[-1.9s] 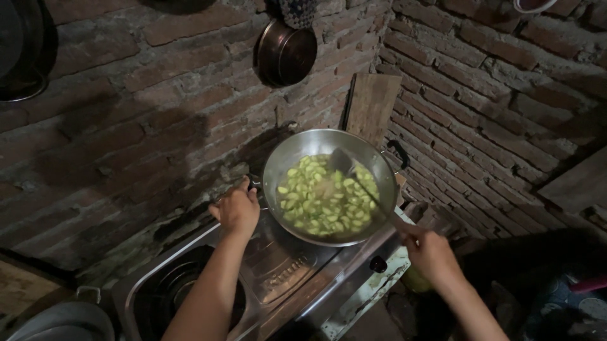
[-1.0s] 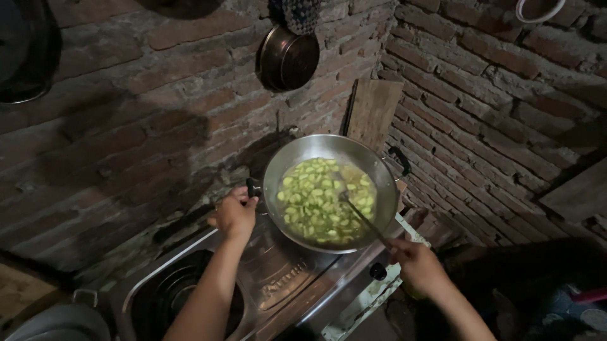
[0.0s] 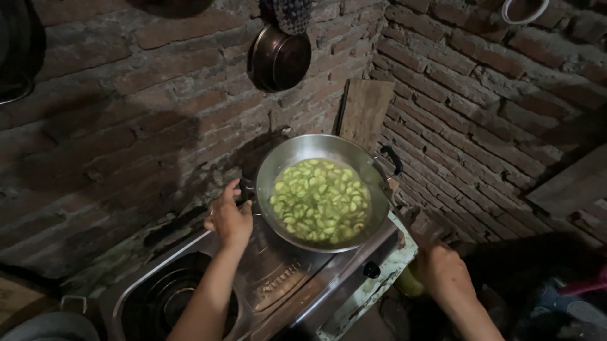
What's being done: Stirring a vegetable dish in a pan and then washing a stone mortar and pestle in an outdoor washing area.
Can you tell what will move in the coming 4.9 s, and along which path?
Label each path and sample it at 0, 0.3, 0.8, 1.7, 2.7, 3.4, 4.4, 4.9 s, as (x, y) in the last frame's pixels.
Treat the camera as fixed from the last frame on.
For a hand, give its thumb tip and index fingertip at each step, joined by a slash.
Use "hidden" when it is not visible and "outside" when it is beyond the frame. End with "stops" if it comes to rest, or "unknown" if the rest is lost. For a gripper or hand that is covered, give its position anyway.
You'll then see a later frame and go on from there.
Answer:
long metal spatula: (395, 210) (380, 221) (348, 224) (381, 187) (338, 212) (378, 209) (384, 209) (370, 209)
left hand: (249, 206)/(235, 181) (247, 200)/(239, 186) (243, 198)/(240, 186) (253, 198)/(235, 183) (254, 193)/(248, 192) (253, 192)/(240, 179) (248, 185)/(239, 173) (250, 191)/(239, 183)
right hand: (419, 254)/(432, 262) (411, 262)/(407, 243) (391, 268)/(380, 251) (414, 223)/(409, 213) (393, 260)/(379, 239) (415, 269)/(413, 251) (400, 255)/(399, 237) (394, 253)/(392, 237)

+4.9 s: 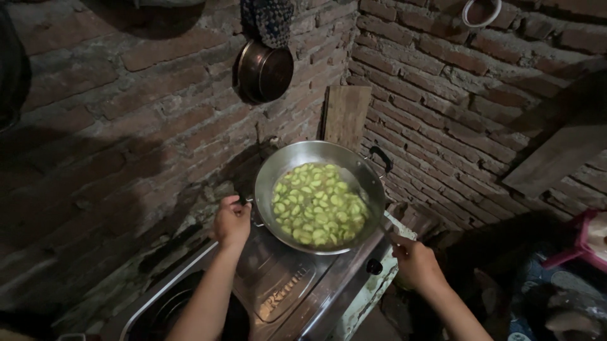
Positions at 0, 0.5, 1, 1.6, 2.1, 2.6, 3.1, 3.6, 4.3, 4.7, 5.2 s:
long metal spatula: (371, 210) (367, 209) (346, 228) (338, 223) (376, 209) (337, 224) (353, 218) (379, 232) hidden hidden hidden
dark stone mortar: (575, 317) (575, 317) (575, 317) (575, 317) (575, 317) (575, 317) (575, 317) (575, 317) outside outside outside
stone pestle: (569, 323) (569, 323) (569, 323) (569, 323) (569, 323) (569, 323) (569, 323) (569, 323) (544, 303) (556, 309) outside
left hand: (249, 205)/(236, 199) (251, 211)/(234, 206) (250, 211)/(241, 208) (251, 208)/(236, 194) (256, 206)/(240, 193) (260, 204)/(240, 191) (279, 199)/(262, 179) (476, 221)/(472, 188) (547, 305)/(508, 275) (568, 309)/(530, 297) outside
right hand: (397, 250)/(392, 235) (400, 260)/(396, 242) (387, 272)/(374, 253) (382, 267)/(370, 248) (406, 254)/(402, 239) (376, 267)/(366, 244) (378, 267)/(372, 243) (519, 286)/(528, 267) outside outside outside

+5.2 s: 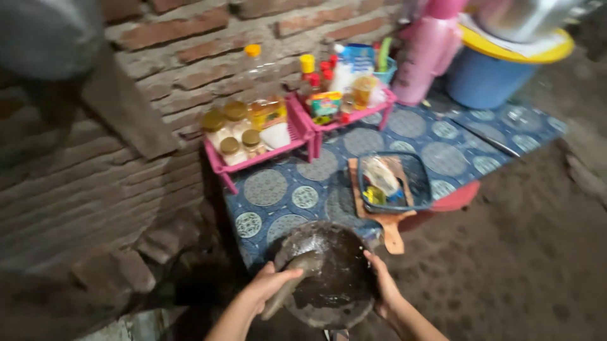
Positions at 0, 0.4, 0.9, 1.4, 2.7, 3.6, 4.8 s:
dark stone mortar: (325, 276) (431, 309) outside outside outside outside outside
stone pestle: (292, 279) (390, 296) outside outside outside outside outside
left hand: (301, 272)/(291, 265) (407, 292)/(391, 265) outside outside outside outside outside
right hand: (367, 254)/(352, 259) (500, 320)/(461, 306) outside outside outside outside outside

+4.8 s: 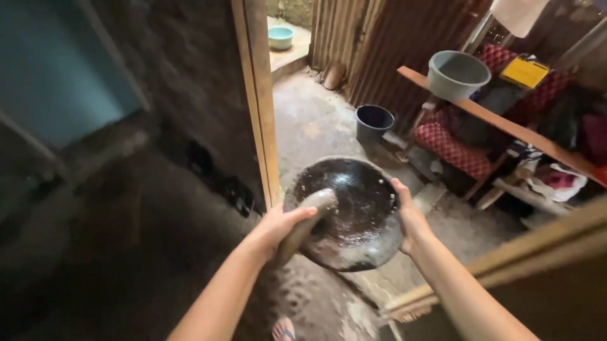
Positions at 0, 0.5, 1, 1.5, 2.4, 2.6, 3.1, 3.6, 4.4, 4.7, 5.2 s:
dark stone mortar: (344, 214) (334, 197) (353, 187) (312, 196) (221, 146) (208, 145) (161, 141) (124, 126) (86, 131) (98, 162) (112, 177)
stone pestle: (305, 221) (296, 201) (328, 181) (296, 204) (194, 143) (178, 140) (118, 128) (82, 113) (50, 125) (68, 159) (84, 174)
left hand: (313, 210)/(313, 206) (301, 192)/(303, 197) (327, 173)/(314, 182) (294, 194)/(287, 195) (194, 138)/(195, 148) (179, 136)/(181, 145) (121, 122)/(123, 136) (88, 108)/(86, 124) (53, 118)/(37, 141) (67, 149)/(54, 172) (87, 168)/(85, 179)
right hand: (393, 178)/(371, 189) (369, 150)/(353, 168) (398, 141)/(374, 159) (333, 132)/(322, 156) (228, 85)/(225, 110) (210, 83)/(211, 108) (159, 83)/(165, 108) (122, 77)/(132, 98) (81, 90)/(92, 107) (91, 123)/(101, 135) (105, 147)/(113, 157)

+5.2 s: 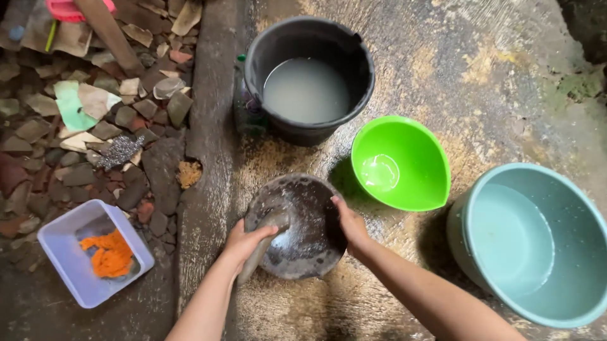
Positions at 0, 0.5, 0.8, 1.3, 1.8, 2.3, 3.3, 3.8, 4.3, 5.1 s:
dark stone mortar: (297, 225) (305, 189) (304, 190) (269, 195) (269, 195) (269, 195) (269, 195) (269, 195) (269, 195) (267, 171)
stone pestle: (264, 242) (274, 198) (275, 197) (277, 191) (276, 188) (239, 200) hidden hidden (249, 216) (256, 176)
bright green plastic bowl: (399, 164) (399, 164) (400, 133) (341, 92) stops
light blue plastic basin: (531, 242) (531, 242) (531, 242) (483, 230) (439, 226) (364, 199) stops
left hand: (277, 231)/(262, 221) (287, 191)/(255, 179) (286, 191)/(255, 178) (291, 186)/(258, 171) (290, 196)/(265, 166) (295, 185)/(285, 163) (264, 183)/(254, 189) (244, 199)/(233, 189) (259, 180)/(258, 187) (241, 181)/(228, 165)
right hand: (336, 199)/(328, 212) (340, 169)/(347, 191) (360, 154)/(369, 155) (427, 205)/(463, 183) (387, 222)/(412, 194) (335, 204)/(342, 189) (383, 224)/(389, 224) (261, 190)/(254, 194) (257, 221)/(274, 182) (259, 187)/(258, 162)

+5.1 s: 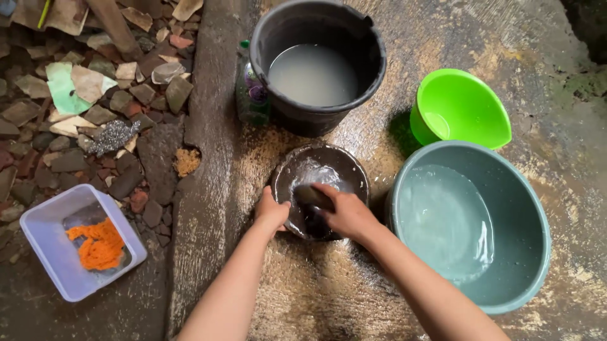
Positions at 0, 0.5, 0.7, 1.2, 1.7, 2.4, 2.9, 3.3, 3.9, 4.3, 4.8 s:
dark stone mortar: (320, 191) (313, 185) (309, 194) (251, 207) stops
stone pestle: (314, 199) (322, 204) (317, 205) (295, 193) (198, 180) (227, 167) (270, 153) (274, 165) (284, 213) (287, 197) (256, 192)
orange scrubbing cloth: (99, 244) (99, 244) (99, 244) (99, 244) (87, 241) (89, 199) (261, 180) (312, 186) (274, 163) (284, 147) (326, 163)
left hand: (289, 203)/(271, 187) (288, 195)/(272, 183) (283, 207)/(264, 191) (173, 194)/(168, 194) (101, 235)/(87, 235) (123, 182)/(117, 189) (277, 166)/(279, 155) (267, 157)/(287, 164) (288, 169)/(298, 199) (283, 160)/(298, 190) (261, 158)/(265, 184)
right hand: (319, 212)/(314, 182) (333, 206)/(331, 178) (329, 214)/(328, 180) (303, 211)/(302, 175) (203, 196)/(207, 163) (230, 181)/(233, 143) (278, 190)/(283, 163) (326, 180)/(317, 173) (286, 144)/(291, 156) (293, 137)/(284, 140) (348, 183)/(329, 160)

